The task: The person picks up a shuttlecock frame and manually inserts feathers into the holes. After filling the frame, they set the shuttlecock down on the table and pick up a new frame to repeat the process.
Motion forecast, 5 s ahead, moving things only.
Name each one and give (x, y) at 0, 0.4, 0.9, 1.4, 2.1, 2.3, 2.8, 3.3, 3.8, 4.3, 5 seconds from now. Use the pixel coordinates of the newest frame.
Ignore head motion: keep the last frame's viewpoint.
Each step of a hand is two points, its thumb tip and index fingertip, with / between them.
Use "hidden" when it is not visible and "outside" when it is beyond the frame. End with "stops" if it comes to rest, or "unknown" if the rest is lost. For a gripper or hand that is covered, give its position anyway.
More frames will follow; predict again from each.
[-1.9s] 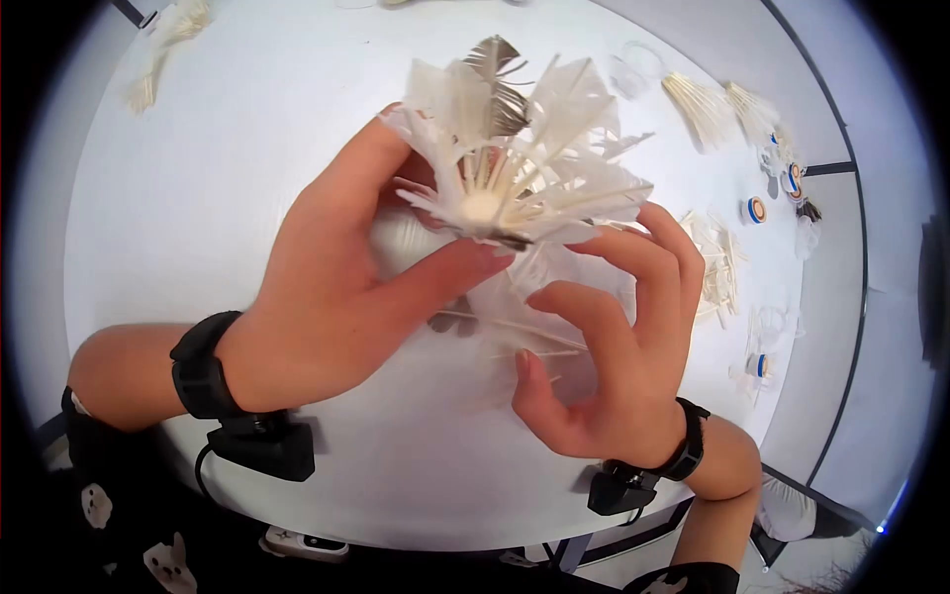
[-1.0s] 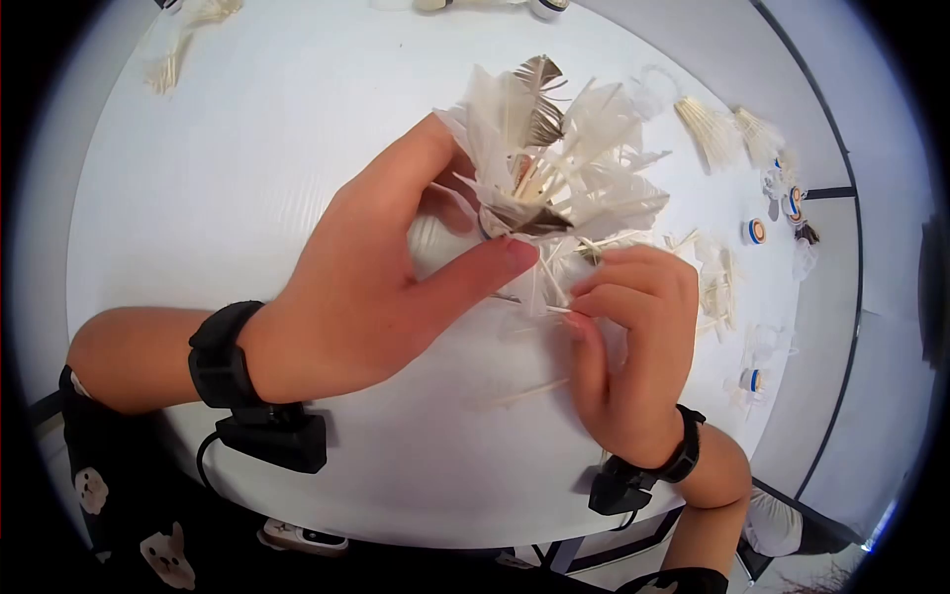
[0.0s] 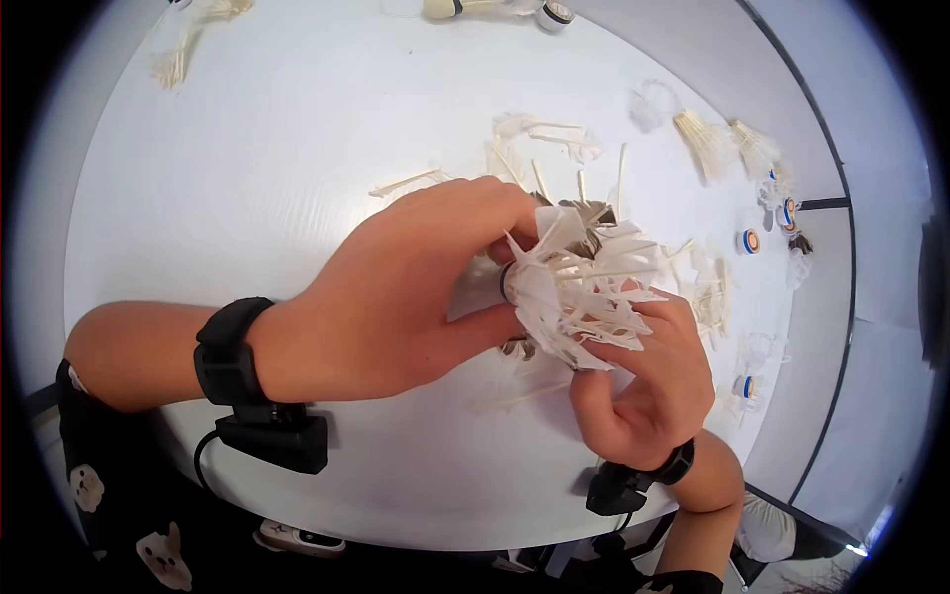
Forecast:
feathered shuttlecock with blue band: (572, 285) (539, 322) (551, 319) (550, 316) (549, 316) (550, 315) (550, 316) (552, 312) (553, 311) (552, 312) (548, 318)
white feather: (584, 315) (602, 317) (625, 320) (594, 361) (592, 359) (591, 358) (592, 357) (601, 359) (594, 359) (587, 354) (573, 345)
left hand: (512, 321)/(539, 254) (517, 335)/(532, 264) (494, 329)/(506, 268) (450, 309)/(507, 266) (443, 307)/(506, 264) (446, 308)/(506, 264) (460, 312)/(513, 264) (445, 312)/(514, 259) (449, 313)/(510, 259) (453, 315)/(512, 260) (480, 324)/(516, 260)
right hand: (590, 350)/(592, 329) (579, 352)/(595, 346) (622, 336)/(669, 314) (597, 392)/(600, 392) (593, 364)/(609, 348) (589, 362)/(611, 345) (583, 363)/(610, 340) (606, 379)/(649, 346) (597, 368)/(612, 381) (591, 357)/(613, 377) (579, 350)/(614, 374)

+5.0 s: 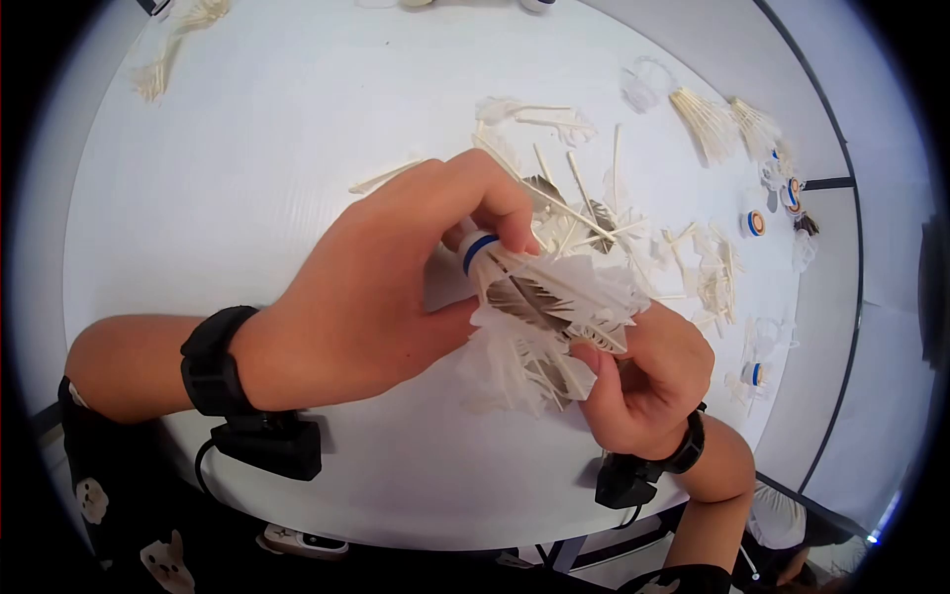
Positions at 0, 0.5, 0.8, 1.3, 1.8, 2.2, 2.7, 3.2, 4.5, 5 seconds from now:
feathered shuttlecock with blue band: (540, 312) (540, 314) (538, 312) (539, 314) (540, 314) (540, 312) (541, 311) (541, 311) (565, 255) (528, 177)
left hand: (469, 320)/(502, 252) (460, 314)/(499, 254) (464, 310)/(497, 254) (457, 304)/(497, 257) (460, 307)/(499, 256) (460, 307)/(499, 256) (459, 308)/(500, 255) (462, 311)/(503, 254) (531, 290)/(537, 218) (514, 249)/(501, 161)
right hand: (575, 344)/(613, 369) (566, 341)/(610, 370) (559, 341)/(603, 366) (559, 338)/(591, 359) (564, 336)/(569, 339) (567, 336)/(563, 329) (567, 335)/(559, 327) (568, 334)/(559, 325) (592, 292)/(587, 277) (709, 302)/(653, 301)

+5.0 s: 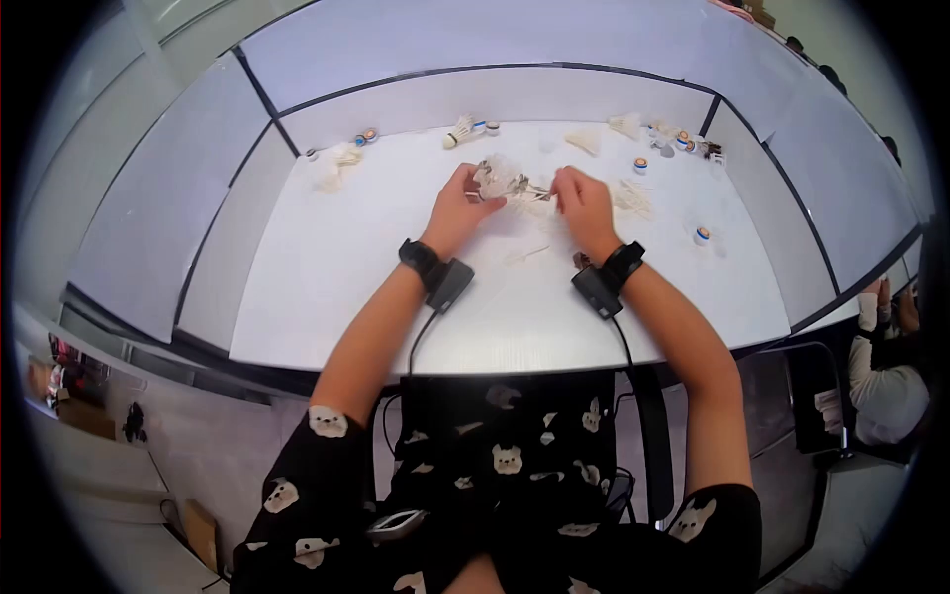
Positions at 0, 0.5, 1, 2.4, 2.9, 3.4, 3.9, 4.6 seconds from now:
feathered shuttlecock with blue band: (496, 178) (476, 172) (473, 165) (515, 210) (591, 147) (672, 149) (657, 152) (657, 152)
left hand: (502, 203)/(489, 180) (492, 192)/(470, 167) (490, 195)/(477, 176) (505, 228)/(507, 199) (457, 182)/(457, 168) (418, 188)/(400, 170) (422, 193)/(406, 174) (422, 191)/(407, 174)
right hand: (559, 174)/(555, 194) (609, 178)/(610, 161) (606, 192)/(597, 183) (522, 231)/(512, 182) (584, 155)/(598, 134) (657, 155)/(688, 150) (651, 162)/(686, 142) (628, 176)/(629, 148)

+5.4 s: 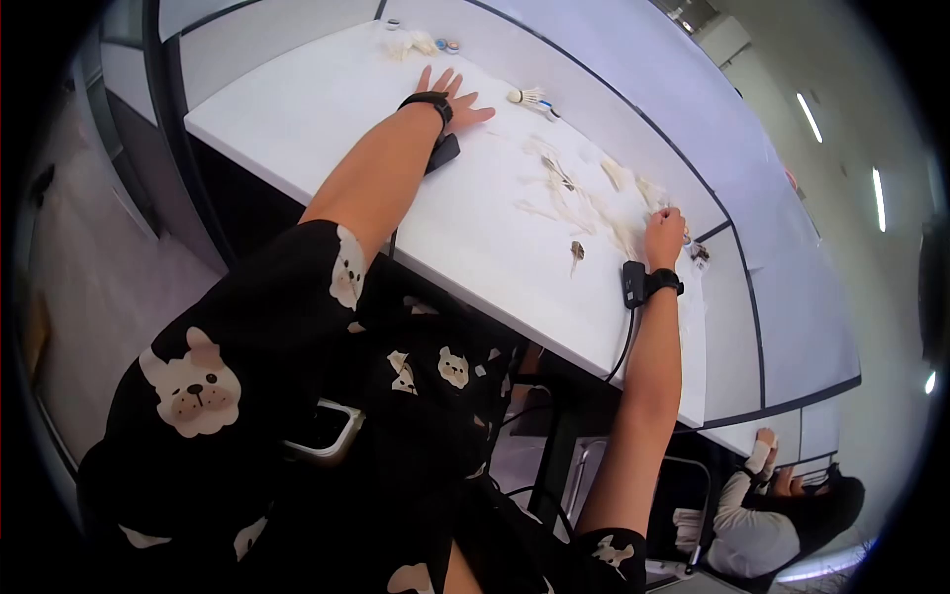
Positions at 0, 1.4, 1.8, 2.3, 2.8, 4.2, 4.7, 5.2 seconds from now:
empty shuttlecock frame with blue band: (663, 212) (604, 155) (582, 175) (565, 180) (559, 164) stops
left hand: (451, 120)/(478, 100) (483, 112)/(483, 104) (547, 110)/(544, 110) (563, 188)/(562, 179) (556, 167)/(550, 165) (553, 167)/(555, 161) (555, 171)/(553, 169) (552, 177)/(553, 174)
right hand: (658, 214)/(660, 212) (598, 145)/(607, 151) (583, 170)/(582, 182) (572, 168)/(570, 178) (583, 180)/(583, 167) (564, 184)/(577, 159) (563, 186)/(574, 163) (561, 189)/(570, 164)

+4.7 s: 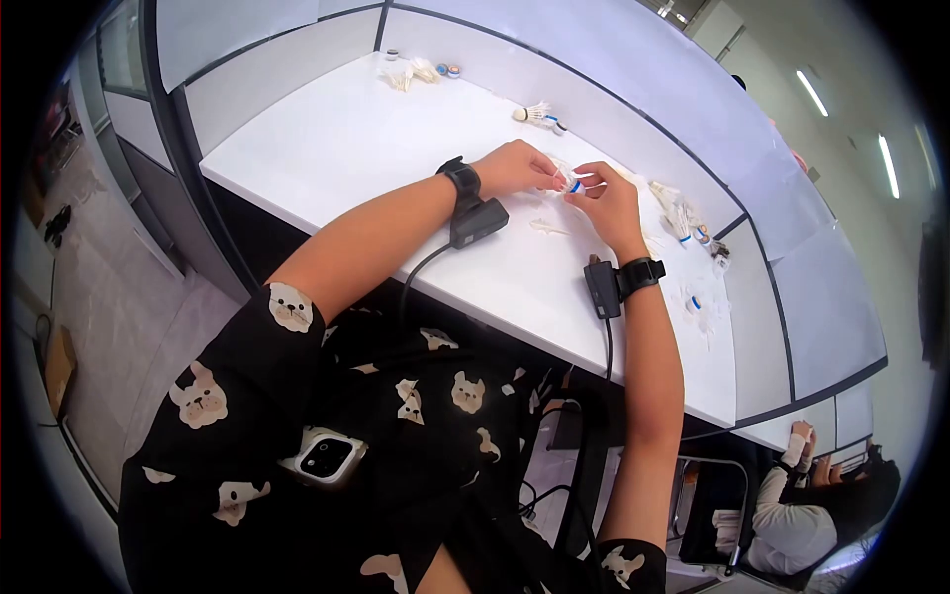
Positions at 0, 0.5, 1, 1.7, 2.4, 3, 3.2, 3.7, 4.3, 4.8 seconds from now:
empty shuttlecock frame with blue band: (570, 181) (566, 184) (564, 186) (565, 188) (565, 174) (559, 178) (554, 182) (553, 185) (550, 188) (553, 178)
left hand: (560, 186)/(559, 183) (557, 192)/(558, 189) (556, 194)/(557, 190) (554, 194)/(555, 193) (550, 168)/(554, 174) (554, 184)/(550, 165) (555, 187)/(553, 169) (554, 192)/(553, 175) (551, 195)/(554, 176) (552, 184)/(557, 166)

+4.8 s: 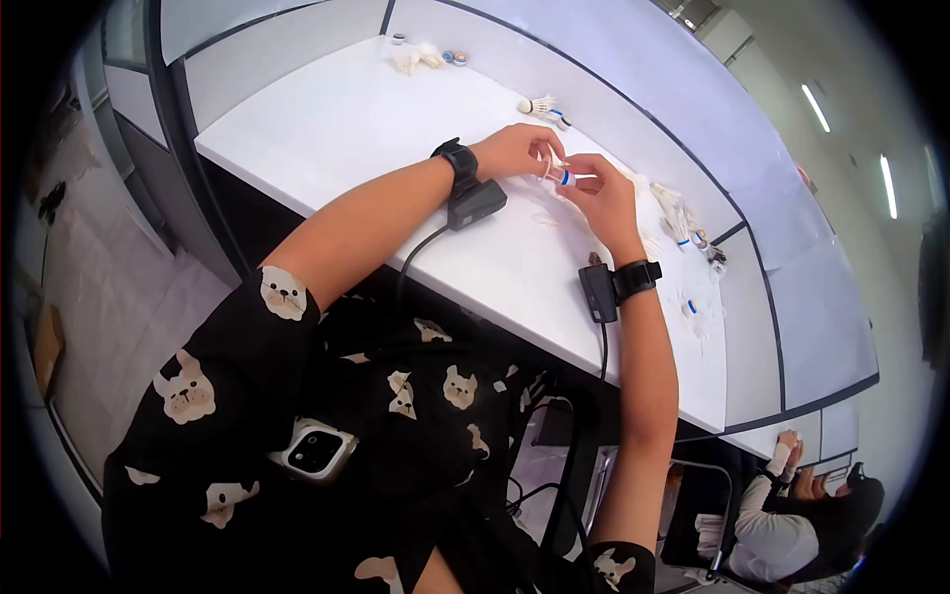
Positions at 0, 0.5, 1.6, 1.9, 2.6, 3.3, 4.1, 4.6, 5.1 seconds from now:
empty shuttlecock frame with blue band: (557, 172) (577, 157) (539, 148) (540, 151) (544, 155) (553, 167) (552, 159) (553, 161) (557, 168)
dark gray feather: hidden hidden (565, 173) (565, 182) (573, 162) (563, 141) (569, 154) (571, 160) (574, 168)
left hand: (555, 178)/(561, 161) (561, 170)/(571, 153) (538, 165)/(544, 148) (539, 170)/(545, 153) (543, 172)/(548, 157) (548, 188)/(556, 172) (550, 181)/(567, 151) (548, 178)/(571, 150) (554, 187)/(575, 167)
right hand: (562, 188)/(570, 161) (582, 169)/(591, 153) (587, 206)/(588, 191) (589, 202)/(591, 197) (598, 177)/(593, 181) (592, 161)/(593, 160) (597, 167)/(600, 170) stops

